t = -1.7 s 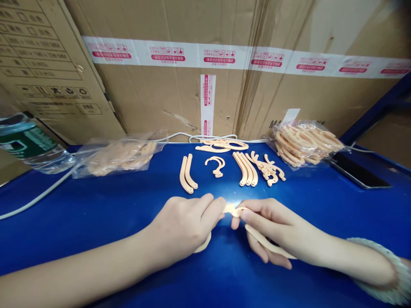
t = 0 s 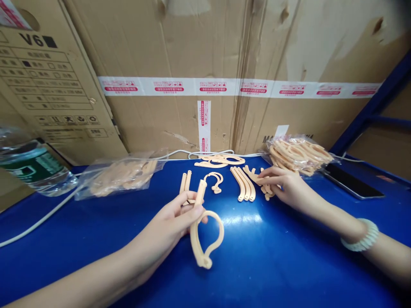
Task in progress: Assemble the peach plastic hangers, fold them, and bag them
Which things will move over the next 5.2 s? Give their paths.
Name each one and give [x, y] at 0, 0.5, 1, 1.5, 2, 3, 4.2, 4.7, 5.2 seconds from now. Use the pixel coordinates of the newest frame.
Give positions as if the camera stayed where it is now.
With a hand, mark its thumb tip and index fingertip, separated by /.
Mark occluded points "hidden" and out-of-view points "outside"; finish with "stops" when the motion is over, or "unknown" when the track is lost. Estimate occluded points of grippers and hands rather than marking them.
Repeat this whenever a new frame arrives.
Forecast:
peach curved hanger arm: [195, 229] [207, 237] [218, 231] [205, 251] [198, 258] [174, 195] [185, 189] [180, 187] [180, 187]
peach hanger hook: [221, 235] [232, 220] [257, 230] [266, 243] [267, 247] [247, 194] hidden hidden hidden
left hand: [206, 204]/[205, 205] [218, 212]/[212, 208] [232, 258]/[236, 246] [235, 266]/[227, 273] [238, 272]/[223, 283] [177, 212]/[194, 208] [196, 200]/[202, 198] [191, 210]/[202, 202] [187, 229]/[202, 224]
right hand: [271, 182]/[255, 185] [242, 272]/[224, 249] [242, 266]/[247, 265] [241, 284]/[246, 274] [238, 295]/[240, 278] [226, 208]/[223, 206] unknown

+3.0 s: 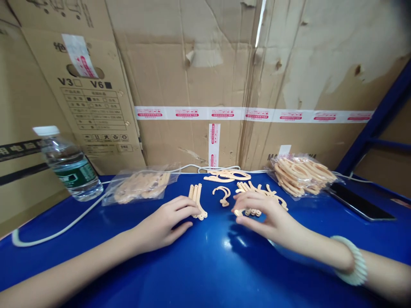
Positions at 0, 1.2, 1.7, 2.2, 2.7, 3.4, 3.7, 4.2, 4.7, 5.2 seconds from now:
peach curved hanger arm: [191, 202] [200, 198] [197, 195] stops
peach curved hanger arm: [221, 180] [221, 180] [221, 180] [221, 180] [221, 180] [221, 180] [221, 180] [226, 173] [226, 171] [238, 171]
left hand: [191, 219]/[205, 216] [207, 210]/[212, 209] [203, 218]/[212, 212] [200, 235]/[212, 232] [196, 231]/[211, 231] [196, 232]/[209, 235] [197, 231]/[210, 235] [198, 231]/[211, 237] [199, 232]/[210, 240] [217, 234]/[223, 216]

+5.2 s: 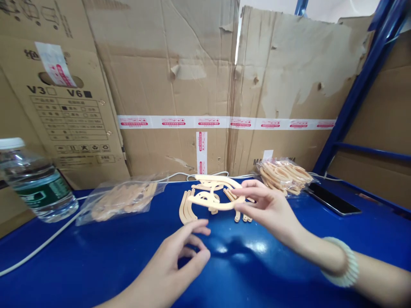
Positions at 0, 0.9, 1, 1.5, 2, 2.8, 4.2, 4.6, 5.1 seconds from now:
peach curved hanger arm: [222, 180] [195, 238] [192, 231] [185, 232] [198, 288] outside [197, 271] stops
peach hanger end piece: [205, 199] [246, 224] [237, 227] [231, 206] [256, 235] outside [263, 195] [259, 199] [258, 201]
peach curved hanger arm: [222, 206] [230, 245] [229, 238] [217, 250] [202, 268] [217, 304] [214, 271] stops
peach hanger end piece: [207, 184] [199, 224] [188, 217] [193, 213] hidden hidden [203, 242] stops
peach hanger hook: hidden [206, 237] [203, 228] [198, 235] hidden hidden [209, 279] stops
left hand: [204, 246]/[210, 226] [203, 233]/[205, 240] [196, 224]/[202, 223] [199, 225]/[198, 221] [217, 260]/[222, 257] [221, 266]/[220, 293] [209, 223]/[212, 222] stops
right hand: [235, 207]/[230, 194] [231, 235]/[238, 236] [236, 220]/[240, 225] [235, 222]/[239, 221] [230, 248]/[242, 249] [240, 279]/[229, 292] [263, 197]/[257, 190] [262, 199]/[250, 199] [260, 202]/[250, 203]

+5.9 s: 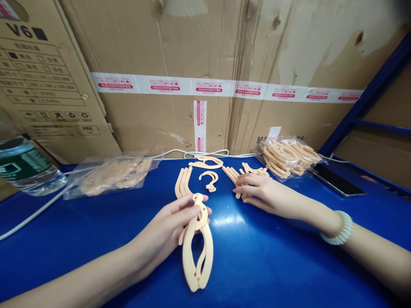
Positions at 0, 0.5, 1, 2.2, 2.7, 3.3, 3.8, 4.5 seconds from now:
peach curved hanger arm: [187, 253] [190, 237] [197, 234] [191, 226] [193, 229] [195, 222] [194, 218] [192, 212]
peach curved hanger arm: [209, 249] [208, 231] [215, 213] [253, 209] [244, 185] [242, 181] stops
peach hanger end piece: [197, 221] [195, 206] [200, 205] [184, 196] [185, 197] [186, 194] [203, 188] [210, 193]
peach hanger hook: [202, 257] [204, 240] [210, 220] [204, 211] [207, 214] [207, 208] [209, 212] [223, 238]
left hand: [204, 204]/[208, 199] [208, 202]/[209, 202] [210, 206]/[213, 217] [202, 196]/[201, 217] [200, 197]/[202, 218] [204, 207]/[206, 204] [207, 205]/[205, 218] [202, 210]/[210, 197]
right hand: [243, 199]/[234, 197] [240, 205]/[226, 194] [223, 263]/[211, 258] [235, 229]/[232, 238] [238, 195]/[230, 199] [238, 194]/[229, 190] [236, 226]/[214, 216] [239, 234]/[217, 213]

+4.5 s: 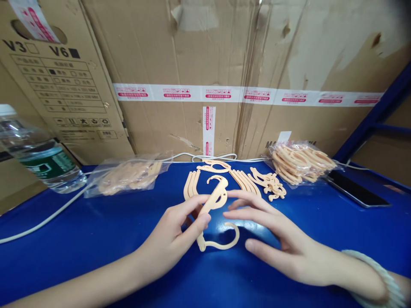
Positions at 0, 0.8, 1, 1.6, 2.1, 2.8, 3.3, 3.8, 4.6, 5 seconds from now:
peach curved hanger arm: [202, 215] [200, 234] [198, 238] [195, 241] [194, 230] [205, 228] [215, 228] [205, 243] [192, 235] [176, 188]
peach hanger end piece: [219, 197] [256, 259] [254, 260] [252, 239] [287, 174] hidden hidden hidden hidden hidden
peach hanger hook: [232, 243] hidden hidden [200, 275] [215, 241] [225, 215] [254, 223] [257, 237] [256, 239] [258, 222]
left hand: [212, 214]/[219, 201] [209, 231]/[219, 222] [211, 234]/[216, 229] [214, 223]/[213, 235] [212, 207]/[211, 211] [212, 208]/[207, 205] [211, 215]/[203, 183] [221, 270]/[223, 273] [209, 262]/[214, 276] [184, 198]/[190, 200]
right hand: [249, 240]/[226, 217] [233, 234]/[230, 247] [229, 234]/[229, 255] [237, 240]/[247, 265] [275, 174]/[267, 176] [247, 247]/[227, 226] [237, 262]/[241, 255] [232, 286]/[250, 275] [237, 267]/[243, 268] [240, 239]/[245, 244]

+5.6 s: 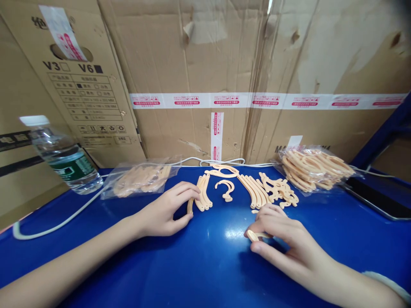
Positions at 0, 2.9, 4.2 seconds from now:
peach curved hanger arm: [191, 202] [191, 191] [191, 191]
left hand: [191, 213]/[205, 203] [207, 228]/[213, 230] [215, 211]/[217, 204]
right hand: [252, 243]/[254, 247] [279, 149]/[273, 148] [239, 189]/[248, 187]

